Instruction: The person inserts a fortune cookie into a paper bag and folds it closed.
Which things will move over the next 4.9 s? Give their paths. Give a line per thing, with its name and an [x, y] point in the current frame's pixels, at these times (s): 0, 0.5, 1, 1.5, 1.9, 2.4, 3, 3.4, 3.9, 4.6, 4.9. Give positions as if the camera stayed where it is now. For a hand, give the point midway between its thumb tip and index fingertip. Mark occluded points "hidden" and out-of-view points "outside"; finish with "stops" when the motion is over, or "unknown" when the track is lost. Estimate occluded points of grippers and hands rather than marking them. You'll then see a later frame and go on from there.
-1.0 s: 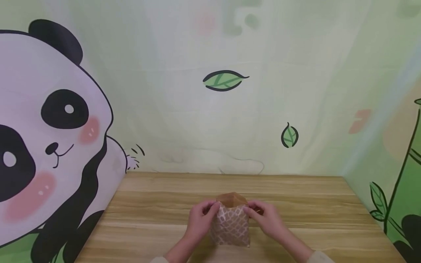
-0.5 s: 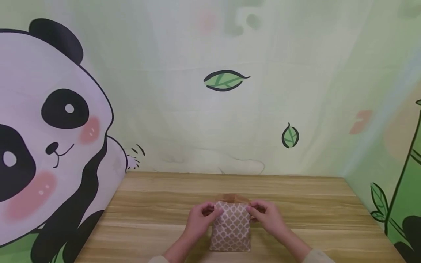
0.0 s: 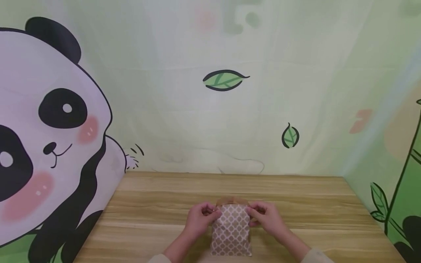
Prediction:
patterned brown paper bag: [232, 227] [235, 229] [233, 232] [237, 231] [238, 232] [237, 235] [237, 234] [237, 234] [239, 236] stops

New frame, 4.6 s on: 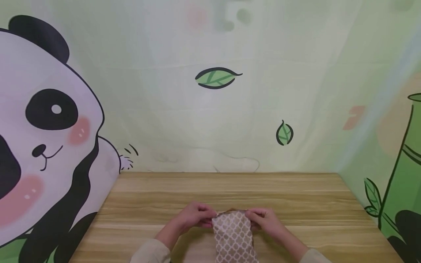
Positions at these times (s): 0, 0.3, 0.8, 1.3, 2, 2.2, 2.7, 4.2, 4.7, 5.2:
left hand: [214, 208] [214, 209] [213, 209] [215, 209] [215, 209] [217, 210] [217, 210] [218, 213] [219, 215] [221, 215]
right hand: [239, 207] [239, 207] [241, 202] [229, 203] [224, 211] [223, 210] [228, 210] [232, 213] stops

